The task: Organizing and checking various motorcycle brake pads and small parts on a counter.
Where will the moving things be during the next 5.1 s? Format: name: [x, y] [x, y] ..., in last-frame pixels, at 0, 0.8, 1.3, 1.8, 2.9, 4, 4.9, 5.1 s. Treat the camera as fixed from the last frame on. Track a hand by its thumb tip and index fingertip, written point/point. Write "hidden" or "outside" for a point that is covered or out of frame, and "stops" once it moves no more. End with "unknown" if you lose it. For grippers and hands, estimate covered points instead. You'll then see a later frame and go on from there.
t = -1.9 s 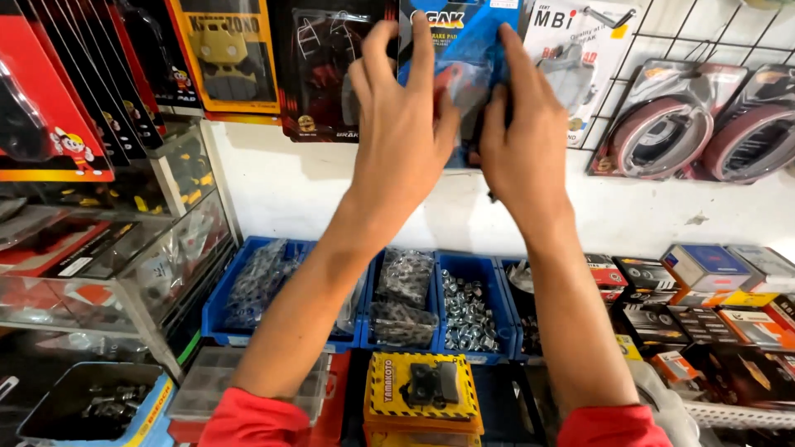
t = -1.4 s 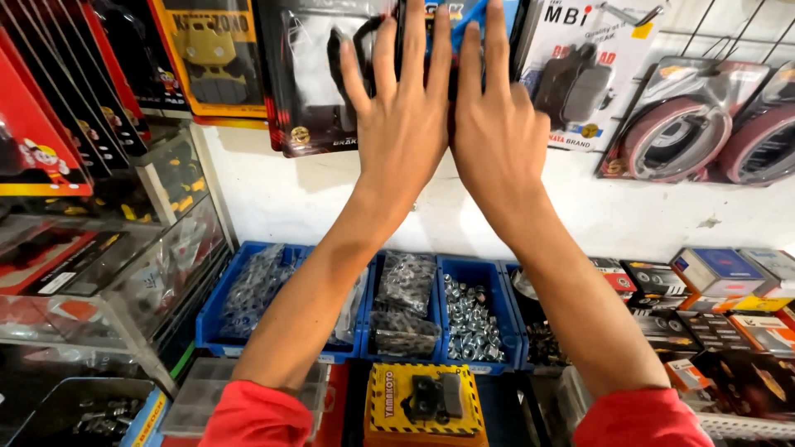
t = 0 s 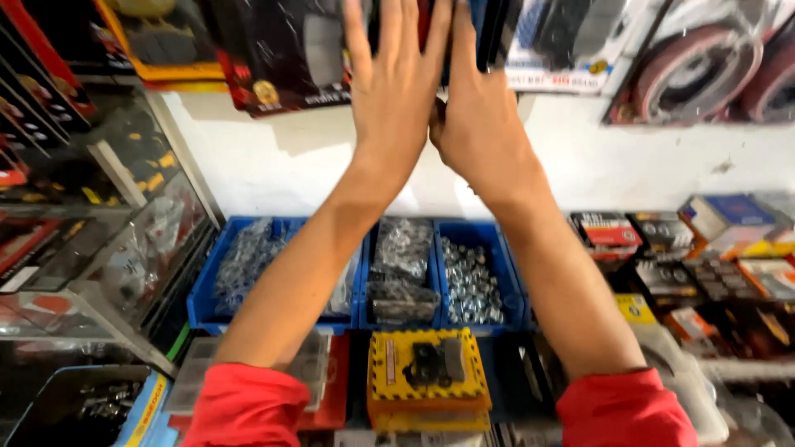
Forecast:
yellow Yamakoto brake pad package: [426, 364] [409, 378] [403, 398] [389, 389] [398, 380] [393, 350] [376, 330] [406, 336]
dark gray wiping cloth: [439, 117] [439, 308] [440, 394] [421, 422] [407, 337] [420, 371] [393, 369] [398, 343]
left hand: [415, 42]/outside [394, 375]/[392, 331] outside/[367, 415] outside/[415, 420] [387, 390]/[389, 354] [369, 351]/[366, 335] [357, 339]/[354, 314] [379, 347]/[387, 322]
right hand: [432, 99]/[465, 5] [439, 428]/[427, 361] [444, 436]/[417, 361] outside/[415, 406] [414, 372]/[408, 336] [461, 403]/[443, 395] [412, 389]/[391, 384] [408, 375]/[387, 363]

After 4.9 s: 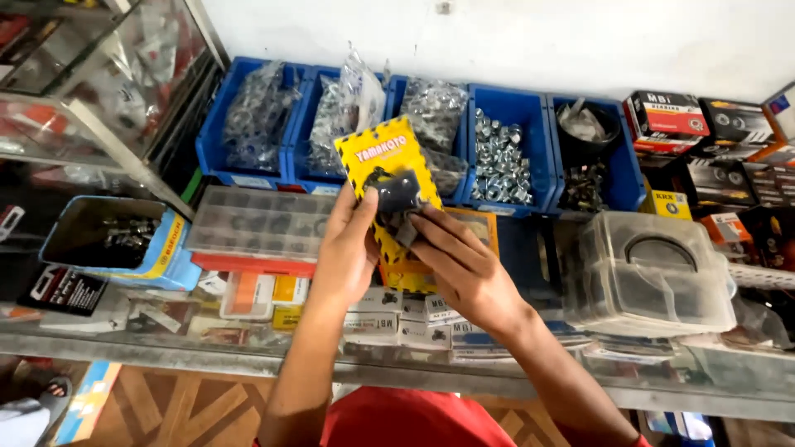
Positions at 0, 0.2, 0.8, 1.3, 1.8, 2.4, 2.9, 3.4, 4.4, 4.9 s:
yellow Yamakoto brake pad package: [393, 187] [426, 198] [399, 191] [415, 205] [434, 188] [399, 170] [435, 85] outside outside hidden
dark gray wiping cloth: [410, 228] [419, 202] [432, 255] [425, 200] [473, 208] [408, 170] [461, 212] outside hidden hidden
left hand: [372, 193]/[370, 167] [396, 204]/[406, 180] [386, 189]/[364, 173] [408, 216]/[402, 189] [470, 225]/[406, 138] [346, 159]/[434, 107] [446, 90]/outside unknown
right hand: [429, 250]/[407, 243] [426, 236]/[404, 221] [445, 273]/[419, 257] [441, 225]/[422, 200] [456, 252]/[466, 207] [394, 275]/[412, 187] [485, 205]/[472, 185] outside unknown

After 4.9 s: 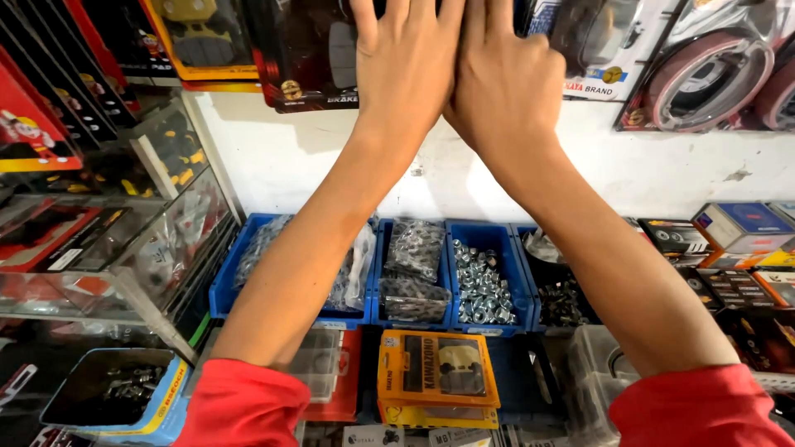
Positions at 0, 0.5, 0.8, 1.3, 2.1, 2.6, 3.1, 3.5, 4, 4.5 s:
orange Kawazono brake pad package: [437, 368] [437, 368] [437, 368] [425, 355] [413, 372] [407, 339] [406, 288] [404, 328] [357, 349] [359, 353]
dark gray wiping cloth: hidden [497, 226] [483, 403] [464, 372] [491, 439] [659, 277] [587, 336] [501, 406] [389, 326] [364, 357]
right hand: [461, 47]/outside [498, 223]/[504, 208] [461, 433]/[454, 344] [453, 409]/[452, 338] [459, 440]/[464, 418] [641, 233]/[631, 246] [684, 294]/[670, 279] [535, 400]/[493, 381] [370, 382]/[384, 321] [345, 419]/[364, 343]

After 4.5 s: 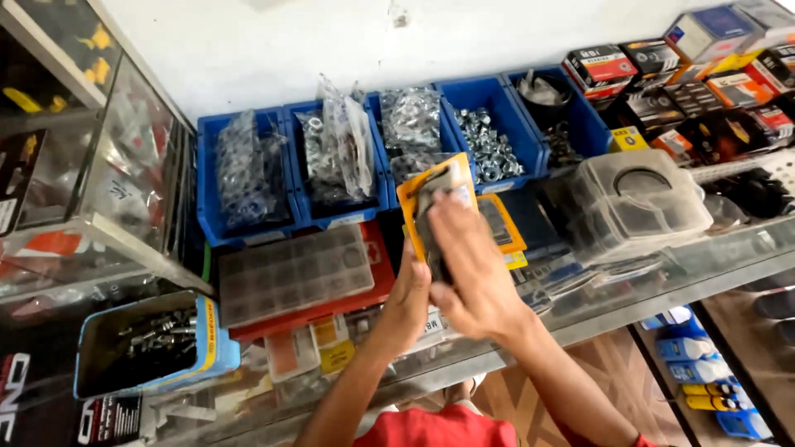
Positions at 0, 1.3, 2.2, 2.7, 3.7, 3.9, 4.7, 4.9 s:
orange Kawazono brake pad package: [441, 217] [523, 276] [594, 271] [509, 253] [462, 216] [490, 221] [698, 70] outside
dark gray wiping cloth: [435, 223] [606, 282] [592, 279] [556, 266] [467, 237] [548, 184] [697, 138] hidden
left hand: [425, 259]/[419, 219] [491, 304]/[473, 276] [579, 308]/[559, 279] [470, 278]/[466, 247] [388, 231]/[464, 177] [459, 262]/[485, 259] [587, 132]/[691, 37] outside
right hand: [435, 287]/[429, 210] [626, 310]/[603, 295] [591, 305]/[593, 282] [568, 268]/[532, 226] [463, 355]/[445, 269] [528, 251]/[542, 172] [661, 134]/[717, 46] outside

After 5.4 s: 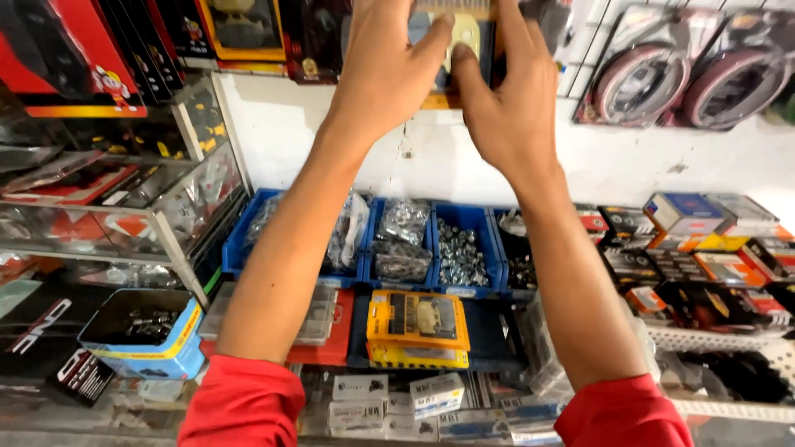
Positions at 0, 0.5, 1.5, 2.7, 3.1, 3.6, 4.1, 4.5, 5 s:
orange Kawazono brake pad package: [453, 27] [448, 22] [450, 60] hidden hidden hidden hidden hidden hidden
orange Kawazono brake pad package: [417, 319] [417, 319] [417, 319] [422, 324] [391, 327] [433, 336] [410, 327] [402, 324] [424, 332]
dark gray wiping cloth: hidden hidden hidden hidden [510, 395] [459, 326] [411, 344] [407, 348] [449, 300]
left hand: [445, 21]/outside [434, 38]/outside [433, 72]/[451, 23] [429, 370]/[434, 358] [404, 368]/[403, 339] [424, 347]/[428, 327] [376, 351]/[404, 341] [378, 348]/[400, 336] [409, 344]/[416, 330]
right hand: [465, 54]/outside [441, 70]/[491, 1] [445, 86]/[453, 35] [452, 350]/[453, 347] [483, 386]/[512, 390] [453, 350]/[457, 310] [409, 400]/[400, 353] [409, 391]/[403, 348] [446, 314]/[449, 299]

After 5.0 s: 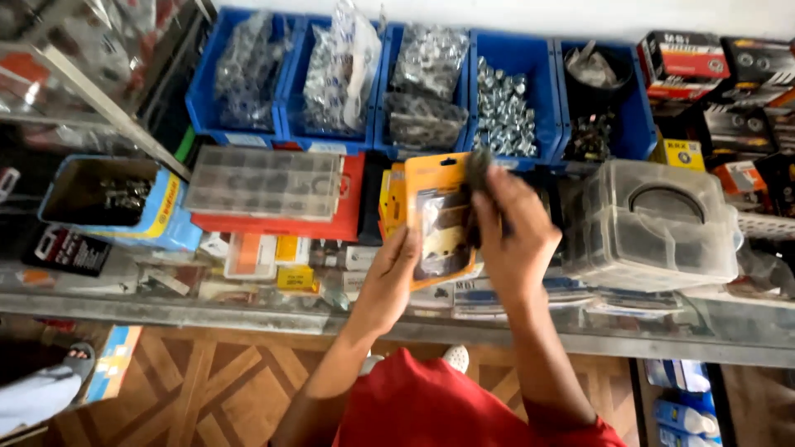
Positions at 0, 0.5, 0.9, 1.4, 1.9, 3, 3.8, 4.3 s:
orange Kawazono brake pad package: [441, 220] [449, 221] [445, 229] [434, 259] [414, 216] [435, 209] [424, 198] [390, 204]
dark gray wiping cloth: [479, 184] [482, 171] [513, 199] [447, 204] [448, 194] [433, 261] [392, 200] [413, 222]
left hand: [420, 233]/[430, 210] [428, 237]/[436, 213] [418, 234]/[427, 210] [407, 237]/[430, 244] [383, 207]/[387, 192] [379, 218]/[408, 208] [388, 270]/[423, 232] [373, 246]/[382, 210]
right hand: [473, 202]/[481, 182] [476, 189]/[482, 174] [534, 198]/[533, 182] [457, 219]/[446, 212] [459, 237]/[454, 223] [440, 295]/[430, 286] [398, 224]/[389, 193] [434, 231]/[424, 208]

